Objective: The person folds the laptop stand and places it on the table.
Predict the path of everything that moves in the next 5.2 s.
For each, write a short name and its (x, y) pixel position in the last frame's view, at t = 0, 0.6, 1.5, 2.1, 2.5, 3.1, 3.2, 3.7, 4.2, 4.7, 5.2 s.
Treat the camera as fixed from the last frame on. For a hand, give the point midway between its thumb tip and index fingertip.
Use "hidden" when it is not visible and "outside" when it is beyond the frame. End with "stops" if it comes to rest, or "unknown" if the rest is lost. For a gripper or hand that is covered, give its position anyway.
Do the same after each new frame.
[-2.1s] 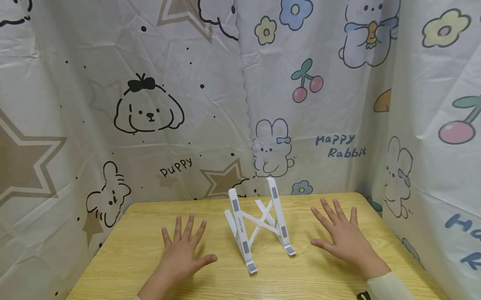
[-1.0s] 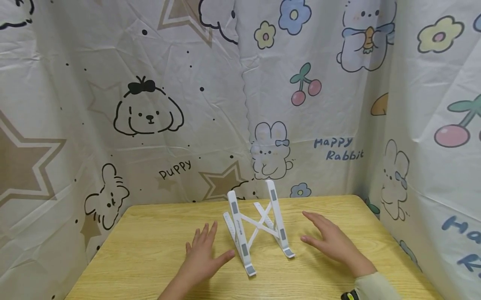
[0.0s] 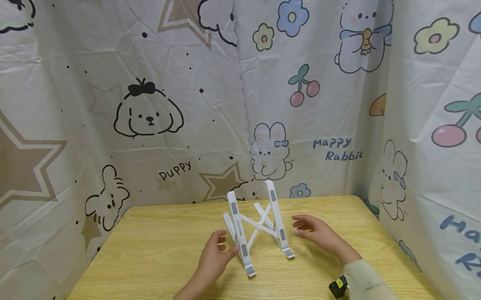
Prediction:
left hand: (233, 237) (237, 238) (241, 238) (240, 236) (239, 233) (239, 232) (239, 232) (239, 233) (240, 232) (243, 233) (247, 233)
right hand: (291, 221) (285, 222) (279, 225) (280, 226) (282, 231) (282, 236) (282, 237) (282, 236) (280, 236) (278, 236) (276, 236)

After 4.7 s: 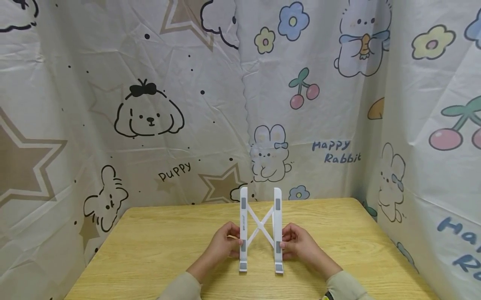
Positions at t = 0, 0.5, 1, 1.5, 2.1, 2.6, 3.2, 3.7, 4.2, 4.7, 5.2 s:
white folding laptop stand: (261, 228) (261, 228) (265, 229) (269, 229) (269, 229) (269, 229) (269, 229) (269, 229) (274, 228) (276, 228) (281, 229)
left hand: (242, 234) (246, 234) (256, 235) (263, 236) (263, 236) (263, 238) (266, 256) (264, 256) (264, 251) (266, 253) (265, 248)
right hand: (278, 238) (275, 237) (272, 237) (273, 237) (273, 237) (275, 226) (274, 190) (270, 191) (279, 191) (280, 191) (288, 194)

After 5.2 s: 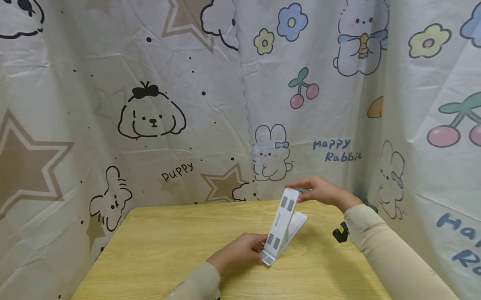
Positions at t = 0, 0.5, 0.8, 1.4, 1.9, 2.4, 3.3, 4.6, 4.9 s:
left hand: (266, 246) (270, 252) (270, 250) (266, 248) (259, 243) (254, 238) (282, 208) (294, 201) (293, 200)
right hand: (289, 192) (289, 192) (292, 194) (295, 197) (293, 202) (290, 201) (303, 217) (311, 240) (310, 247)

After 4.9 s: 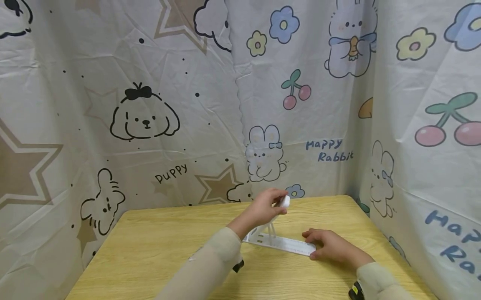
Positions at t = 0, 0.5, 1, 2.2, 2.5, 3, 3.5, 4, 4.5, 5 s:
white folding laptop stand: (272, 232) (273, 234) (273, 234) (269, 236) (266, 238) (260, 240) (256, 240) stops
left hand: (286, 200) (286, 202) (282, 201) (276, 204) (272, 205) (265, 207) (258, 208) (255, 208) (252, 209) (245, 215)
right hand: (304, 246) (306, 244) (302, 253) (287, 256) (281, 258) (272, 261) (263, 261) (259, 262) (262, 257) (264, 235)

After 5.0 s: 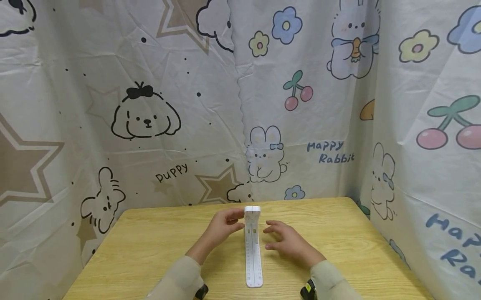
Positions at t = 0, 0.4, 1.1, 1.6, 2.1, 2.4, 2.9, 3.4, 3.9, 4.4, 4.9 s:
left hand: (245, 216) (244, 225) (247, 236) (248, 238) (248, 237) (248, 235) (247, 231) (246, 230) (247, 222) stops
right hand: (264, 236) (260, 233) (256, 238) (257, 240) (257, 238) (257, 235) (255, 233) (256, 231) (253, 223) stops

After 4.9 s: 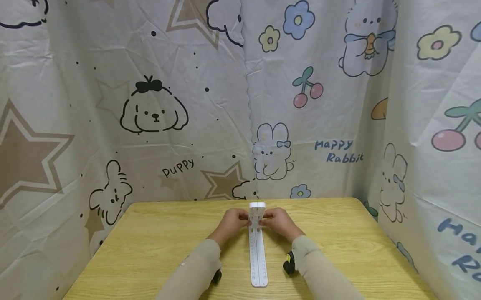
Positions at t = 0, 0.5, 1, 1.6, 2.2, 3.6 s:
white folding laptop stand: (257, 238) (257, 239) (258, 240) (258, 242) (258, 245) (257, 249)
left hand: (251, 219) (252, 219) (251, 221) (252, 226) (252, 228) (252, 230)
right hand: (258, 219) (258, 219) (258, 219) (258, 224) (258, 226) (258, 230)

